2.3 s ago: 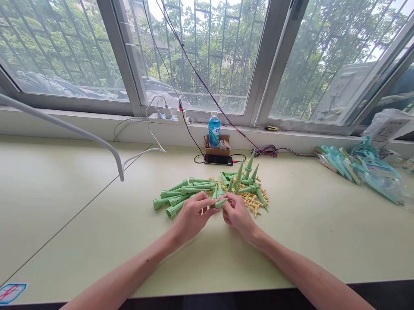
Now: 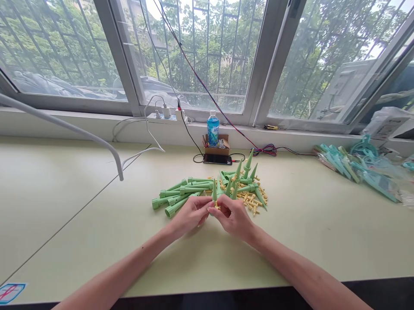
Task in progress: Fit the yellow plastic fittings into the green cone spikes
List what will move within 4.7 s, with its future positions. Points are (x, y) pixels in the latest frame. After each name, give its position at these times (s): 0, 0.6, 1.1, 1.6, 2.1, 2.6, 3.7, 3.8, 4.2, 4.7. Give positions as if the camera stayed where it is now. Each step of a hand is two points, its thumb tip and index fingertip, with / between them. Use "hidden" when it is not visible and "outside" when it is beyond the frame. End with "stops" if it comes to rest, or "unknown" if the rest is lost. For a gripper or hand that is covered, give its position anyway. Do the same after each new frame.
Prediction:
green cone spike: (215, 195) (215, 193) (213, 192) (213, 192) (213, 191) (211, 193) (200, 192) (200, 191) (198, 193) (197, 195)
left hand: (217, 203)/(215, 215) (217, 199)/(216, 212) (217, 200)/(214, 213) (217, 200)/(214, 213) (218, 199)/(214, 213) (215, 196)/(218, 209) (207, 190)/(204, 194) (207, 191)/(203, 196) (205, 194)/(203, 198) (208, 189)/(204, 195)
right hand: (211, 210)/(221, 214) (210, 209)/(222, 212) (208, 211)/(223, 219) (209, 210)/(223, 221) (209, 211)/(221, 221) (209, 211)/(223, 221) (214, 200)/(224, 213) (215, 199)/(224, 213) (216, 201)/(224, 213) (212, 211)/(208, 197)

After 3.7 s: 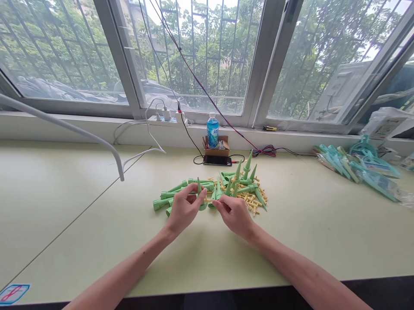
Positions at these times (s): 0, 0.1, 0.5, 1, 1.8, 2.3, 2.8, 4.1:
right hand: (214, 201)/(224, 214) (215, 200)/(224, 213) (216, 202)/(224, 214) (212, 212)/(208, 198) (213, 214)/(207, 196) (213, 213)/(207, 204) (213, 213)/(210, 214) (212, 218)/(207, 207)

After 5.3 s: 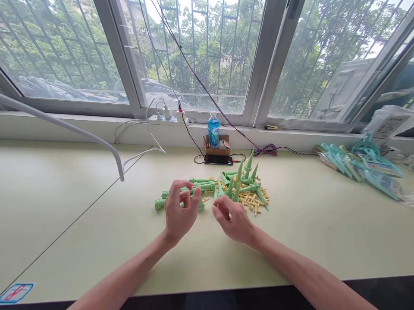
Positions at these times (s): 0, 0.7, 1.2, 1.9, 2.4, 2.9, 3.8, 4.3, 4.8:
left hand: (198, 188)/(193, 191) (216, 206)/(222, 207) (217, 204)/(218, 209) (215, 201)/(216, 205) (207, 191)/(200, 186) (209, 194)/(206, 201) (208, 187)/(201, 200) (210, 188)/(205, 201) (211, 189)/(205, 202)
right hand: (215, 209)/(215, 211) (223, 199)/(221, 201) (223, 199)/(220, 201) (222, 197)/(221, 201) (223, 195)/(222, 199) (222, 195)/(219, 197) (221, 195)/(219, 197) (217, 201)/(214, 200) (216, 203)/(213, 203)

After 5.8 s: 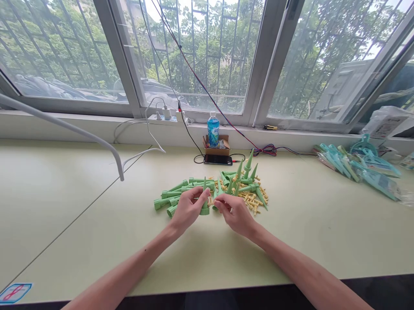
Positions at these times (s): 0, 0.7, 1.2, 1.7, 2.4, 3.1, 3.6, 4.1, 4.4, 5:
right hand: (216, 201)/(214, 208) (215, 204)/(213, 204) (216, 202)/(214, 206) (216, 202)/(218, 211) (214, 203)/(215, 209) (213, 207)/(214, 208) (213, 206)/(214, 207) (215, 203)/(222, 214) (213, 209)/(214, 210) (213, 208)/(215, 209)

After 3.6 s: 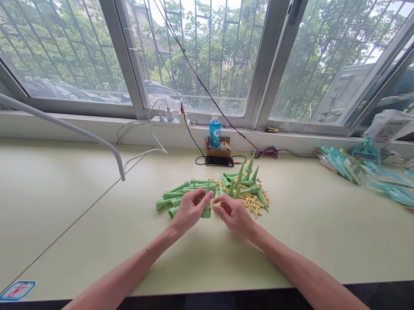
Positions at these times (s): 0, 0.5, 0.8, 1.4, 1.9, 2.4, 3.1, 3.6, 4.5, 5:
left hand: (213, 192)/(200, 206) (215, 194)/(207, 207) (214, 192)/(204, 206) (213, 192)/(202, 206) (214, 192)/(207, 206) (215, 193)/(209, 206) (214, 193)/(210, 205) stops
right hand: (214, 207)/(215, 208) (216, 204)/(223, 216) (214, 210)/(215, 211) (214, 209)/(216, 210) (214, 207)/(216, 210) (216, 206)/(228, 215) (215, 208)/(219, 213) (214, 208)/(215, 210) (216, 208)/(221, 216) (216, 207)/(217, 207)

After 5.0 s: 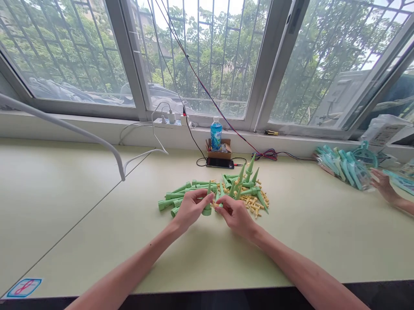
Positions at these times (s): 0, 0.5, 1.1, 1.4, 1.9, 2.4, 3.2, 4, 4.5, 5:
green cone spike: (208, 200) (209, 199) (208, 199) (206, 199) (205, 198) (211, 203) (210, 204) (213, 198) (216, 202) (217, 208)
left hand: (215, 193)/(212, 204) (215, 195)/(213, 202) (214, 195)/(211, 202) (212, 196)/(211, 199) (211, 197)/(210, 200) (216, 204)/(211, 214) (214, 203)/(211, 214) (217, 205)/(219, 190) (217, 209)/(219, 201) (218, 215)/(221, 210)
right hand: (217, 207)/(218, 208) (216, 206)/(216, 208) (214, 206)/(216, 212) (213, 206)/(214, 213) (214, 204)/(215, 211) (220, 208)/(219, 215) (221, 206)/(221, 215) (221, 201)/(223, 210) (226, 198)/(222, 196) (224, 202)/(221, 200)

